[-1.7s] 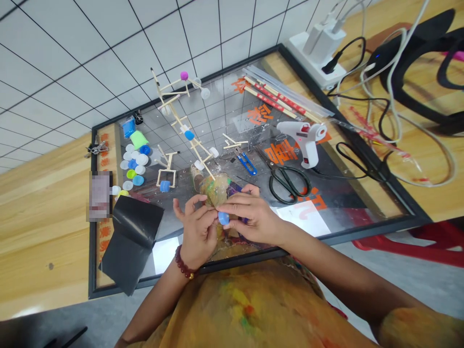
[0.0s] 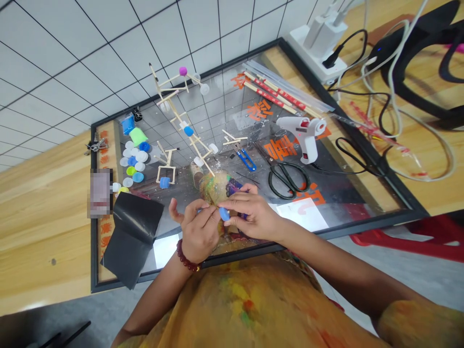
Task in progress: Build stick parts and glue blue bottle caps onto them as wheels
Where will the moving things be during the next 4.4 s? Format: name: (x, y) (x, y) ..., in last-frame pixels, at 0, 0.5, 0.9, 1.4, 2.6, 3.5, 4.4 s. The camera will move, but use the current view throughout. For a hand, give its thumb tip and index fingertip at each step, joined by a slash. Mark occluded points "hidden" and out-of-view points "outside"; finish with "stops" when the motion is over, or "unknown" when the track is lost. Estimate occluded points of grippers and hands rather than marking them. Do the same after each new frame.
stick axle with two blue bottle cap wheels: (223, 215) (222, 213) (222, 214) (210, 215) (213, 190) (220, 186) (221, 187)
left hand: (216, 215)/(225, 213) (213, 213)/(224, 217) (212, 214)/(227, 216) (216, 209)/(215, 211) (211, 185)/(212, 182) (215, 203)/(207, 186) (222, 204)/(206, 185)
right hand: (224, 220)/(215, 209) (226, 215)/(216, 207) (229, 214)/(216, 210) (223, 222)/(218, 190) (211, 200)/(213, 192) (215, 191)/(218, 186) (213, 192)/(216, 190)

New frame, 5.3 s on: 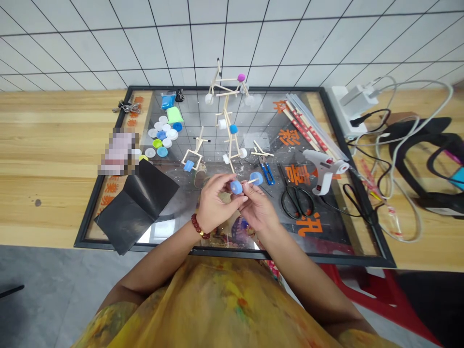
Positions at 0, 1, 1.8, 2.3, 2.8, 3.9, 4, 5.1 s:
stick axle with two blue bottle cap wheels: (246, 183) (233, 193) (239, 195) (239, 195) (240, 195) (248, 198) (247, 200) (245, 201)
left hand: (244, 196)/(239, 178) (230, 198)/(233, 186) (228, 195)/(239, 198) (229, 196)/(240, 201) (231, 194)/(240, 193) (257, 196)/(253, 193) (259, 195)/(253, 195) (256, 194)/(250, 197)
right hand: (244, 184)/(244, 185) (248, 202)/(250, 180) (242, 198)/(234, 189) (245, 199)/(236, 191) (245, 196)/(238, 188) (263, 186)/(249, 180) (261, 187)/(248, 182) (253, 192)/(246, 184)

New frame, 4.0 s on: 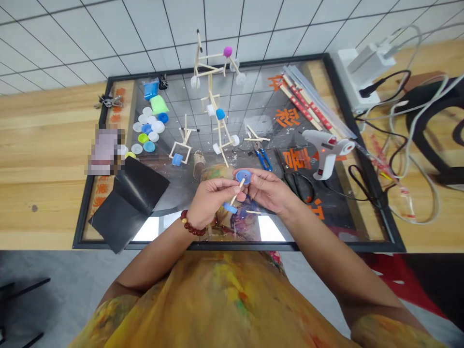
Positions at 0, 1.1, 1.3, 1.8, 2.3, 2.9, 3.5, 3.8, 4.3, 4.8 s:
left hand: (248, 187)/(243, 186) (245, 186)/(241, 188) (247, 191)/(244, 195) (242, 195)/(245, 201) (243, 196)/(246, 204) (244, 197)/(246, 204) (239, 196)/(246, 203) (240, 196)/(246, 200) (237, 197)/(243, 205) (239, 197)/(245, 196)
right hand: (250, 177)/(238, 173) (243, 184)/(237, 175) (239, 195)/(235, 179) (240, 207)/(235, 189) (239, 210)/(236, 191) (242, 209)/(237, 193) (240, 205)/(235, 189) (242, 205)/(236, 190) (243, 205)/(237, 192) (243, 204)/(236, 188)

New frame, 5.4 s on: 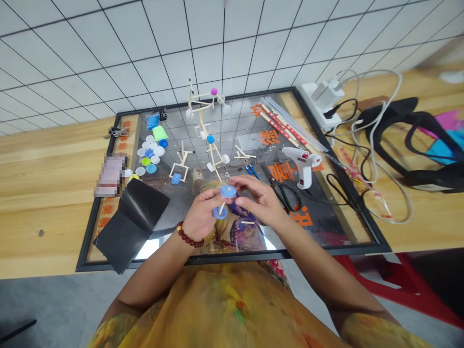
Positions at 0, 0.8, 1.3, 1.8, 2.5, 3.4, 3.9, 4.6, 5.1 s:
stick axle with two blue bottle cap wheels: (224, 202) (217, 191) (209, 193) (213, 189) (215, 190) (215, 189) (215, 190) (204, 188) (194, 181)
white hot glue gun: (303, 159) (303, 159) (304, 171) (306, 185) (267, 199) (268, 199) (264, 200) (256, 191) (242, 206)
left hand: (230, 195)/(228, 193) (222, 188)/(222, 187) (212, 189)/(213, 189) (209, 190)/(216, 190) (205, 194)/(220, 193) (206, 193)/(220, 193) (209, 191)/(219, 194) (202, 184)/(203, 183) (195, 175)/(192, 177)
right hand: (235, 201)/(228, 181) (275, 187)/(274, 172) unknown

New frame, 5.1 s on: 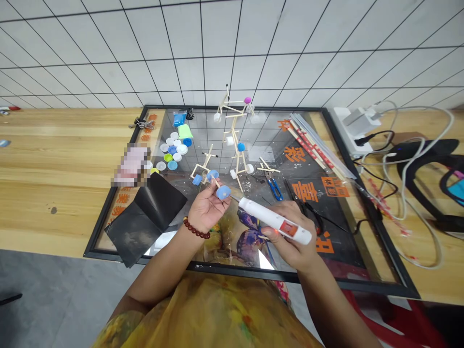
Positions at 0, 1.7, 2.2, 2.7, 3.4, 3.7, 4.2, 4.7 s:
stick axle with two blue bottle cap wheels: (218, 185) (217, 184) (220, 187) (218, 184) (236, 198) (255, 185) (258, 185) (252, 189)
white hot glue gun: (275, 221) (277, 220) (334, 173) (334, 178) stops
left hand: (219, 179)/(217, 180) (213, 180)/(212, 181) (219, 181)/(216, 183) (215, 178)/(212, 180) (238, 195)/(234, 192) (234, 188)/(233, 184) (236, 202)/(246, 192) (250, 206)/(252, 198)
right hand: (262, 227)/(265, 222) (264, 227)/(267, 222) (315, 181)/(323, 185) (334, 191)/(358, 197) (233, 205)/(235, 199) (252, 186)/(254, 185) (256, 186)/(257, 183) (250, 189)/(251, 185)

